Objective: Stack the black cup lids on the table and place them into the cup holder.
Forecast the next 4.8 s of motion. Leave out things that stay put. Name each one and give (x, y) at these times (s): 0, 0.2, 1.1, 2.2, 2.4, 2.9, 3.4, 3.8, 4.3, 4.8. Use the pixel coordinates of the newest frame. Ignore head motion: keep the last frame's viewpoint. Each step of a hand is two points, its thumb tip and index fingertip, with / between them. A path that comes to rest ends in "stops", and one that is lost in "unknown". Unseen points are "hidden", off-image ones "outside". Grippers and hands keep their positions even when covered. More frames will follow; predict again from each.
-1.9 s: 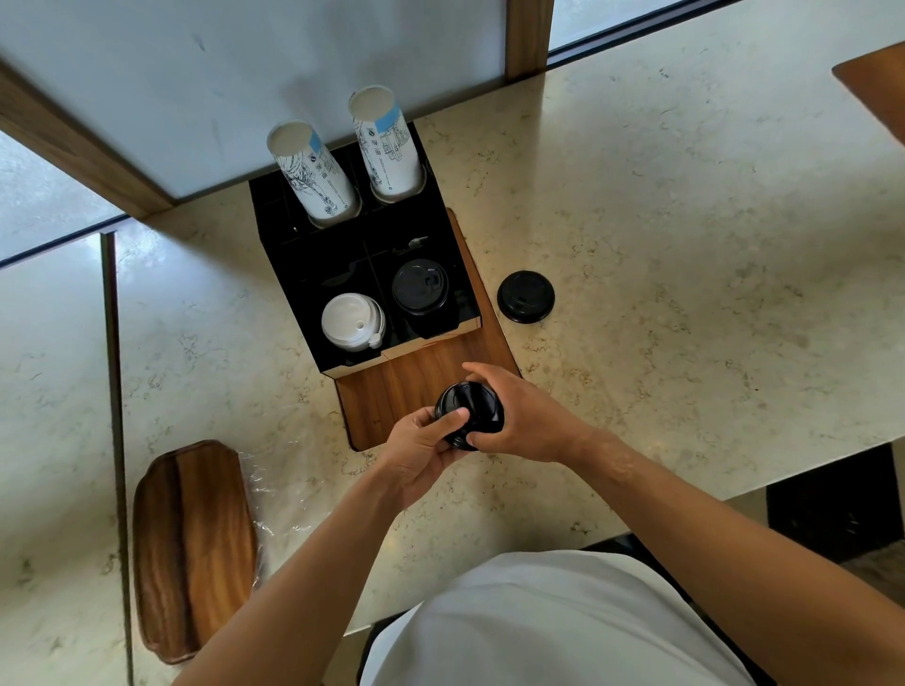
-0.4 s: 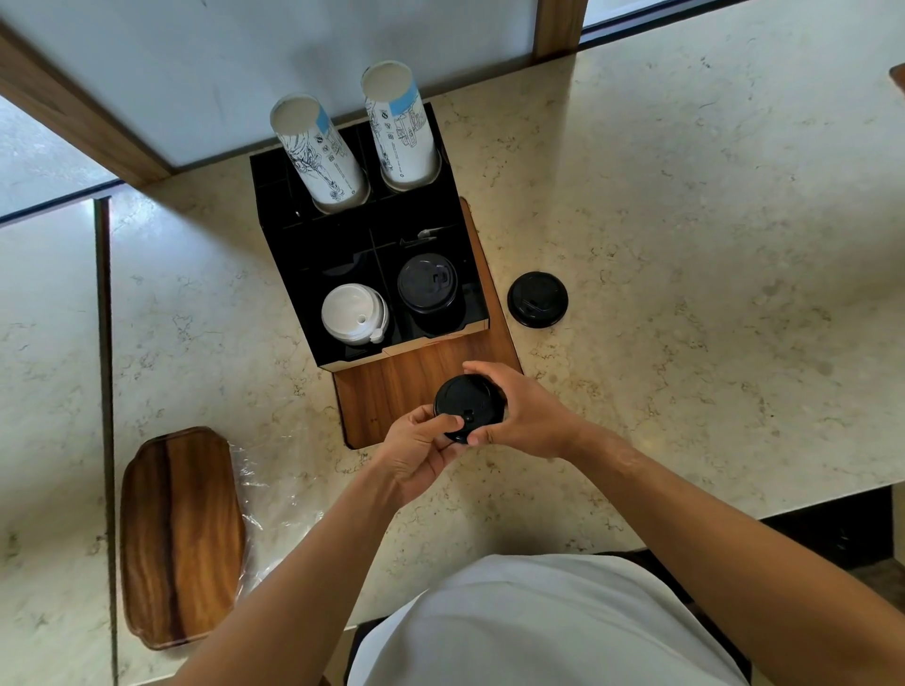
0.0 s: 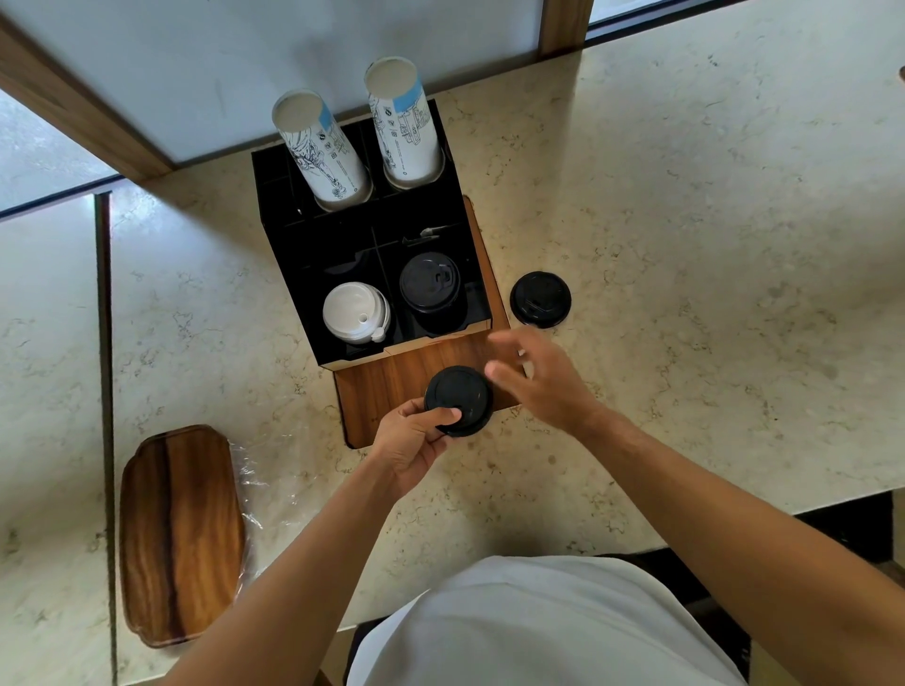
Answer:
stack of black cup lids: (458, 400) (457, 398) (455, 416) (426, 460) (424, 459) (416, 453) (411, 419) (405, 384) (427, 312) (424, 275)
black cup lid: (540, 298) (537, 297) (467, 409) (424, 463) (421, 462) (410, 456) (405, 421) (399, 383) (423, 310) (421, 272)
left hand: (461, 419)/(446, 402) (458, 410)/(445, 395) (432, 421)/(450, 416) (387, 454)/(418, 454) (383, 455)/(414, 452) (410, 474)/(408, 459) (398, 442)/(391, 413) (389, 400)/(375, 376) (395, 319)/(395, 311) (405, 299)/(408, 306)
right hand: (487, 368)/(490, 338) (532, 312)/(550, 275) (466, 452)/(461, 363) (423, 507)/(418, 415) (417, 507)/(418, 416) (392, 497)/(412, 411) (417, 402)/(420, 394) (419, 382)/(425, 369) (445, 294)/(449, 284) (434, 251)/(436, 233)

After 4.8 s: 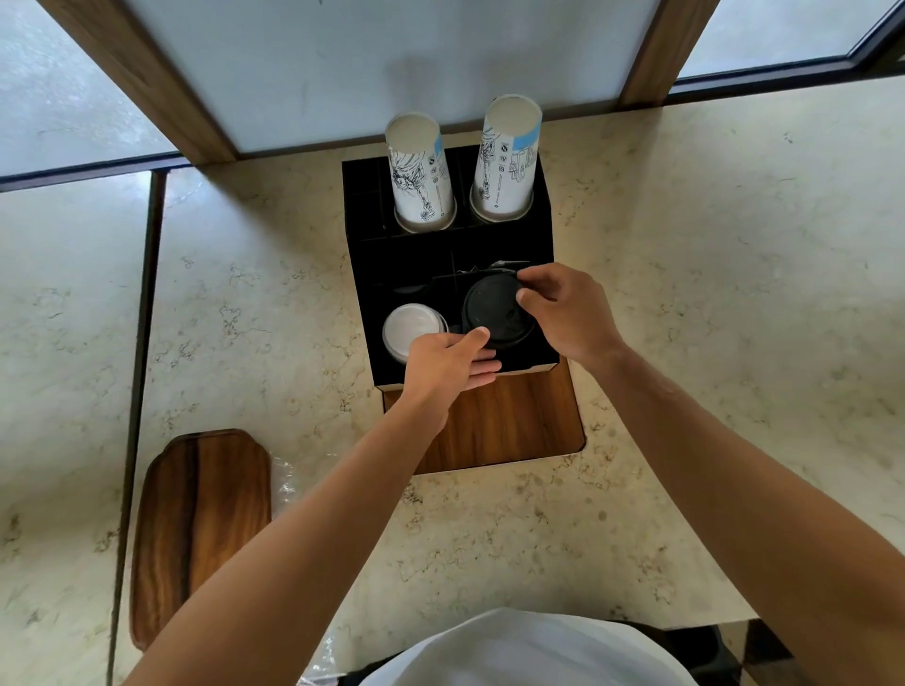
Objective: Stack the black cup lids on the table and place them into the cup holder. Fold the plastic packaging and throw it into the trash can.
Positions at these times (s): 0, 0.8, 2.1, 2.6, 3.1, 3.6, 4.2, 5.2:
clear plastic packaging: (294, 481) (294, 481) (294, 481) (294, 481) (294, 481) (354, 529) (393, 528) (445, 419)
left hand: (483, 334)/(479, 339) (499, 338)/(496, 352) (492, 339)/(489, 362) (384, 405)/(396, 419) (270, 514)/(278, 519) (287, 569)/(273, 552) (315, 552)/(318, 547) (389, 527)/(405, 503)
right hand: (522, 291)/(522, 272) (512, 282)/(501, 275) (526, 282)/(519, 265) (446, 368)/(441, 351) (360, 498)/(359, 480) (335, 544)/(352, 533) (377, 542)/(375, 535) (484, 510)/(471, 499)

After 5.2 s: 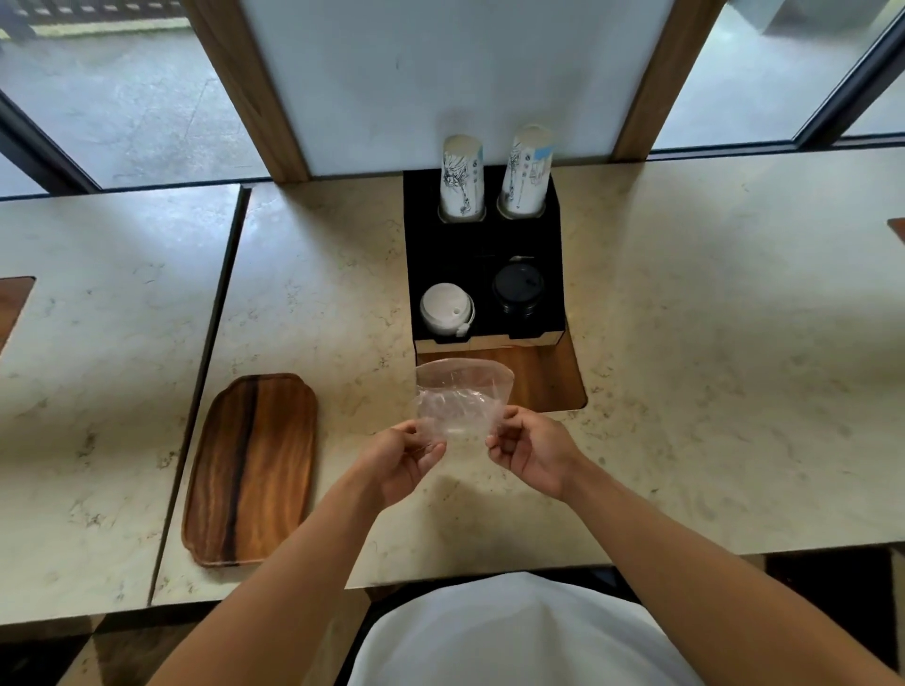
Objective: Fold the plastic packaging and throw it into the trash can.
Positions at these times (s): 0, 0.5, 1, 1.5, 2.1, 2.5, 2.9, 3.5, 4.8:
clear plastic packaging: (462, 399) (465, 407) (472, 424) (469, 428) (480, 418) (480, 418) (474, 445) (457, 429) (457, 421)
left hand: (420, 450)/(434, 431) (461, 444)/(455, 423) (464, 463)/(464, 445) (444, 435)/(452, 437) (443, 439)/(461, 414) (437, 434)/(462, 419) (439, 410)/(465, 436) (459, 444)/(450, 433) (431, 460)/(447, 432)
right hand: (502, 432)/(493, 419) (491, 434)/(489, 443) (484, 422)/(481, 435) (485, 434)/(484, 432) (505, 428)/(481, 405) (493, 419)/(477, 406) (500, 428)/(487, 424) (483, 416)/(470, 434) (466, 460)/(449, 424)

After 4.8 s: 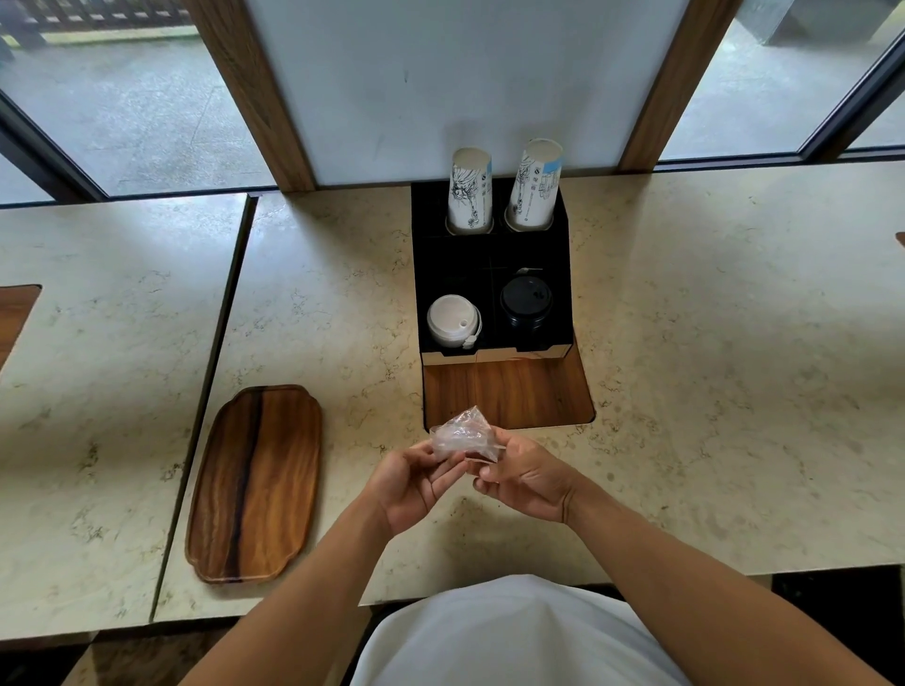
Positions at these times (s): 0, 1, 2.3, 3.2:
clear plastic packaging: (465, 437) (489, 494) outside (659, 639)
left hand: (438, 475)/(455, 446) (482, 494)/(483, 488) (746, 685)/(754, 681) (653, 615)/(657, 617)
right hand: (475, 476)/(457, 439) (498, 478)/(498, 495) outside (667, 664)/(664, 653)

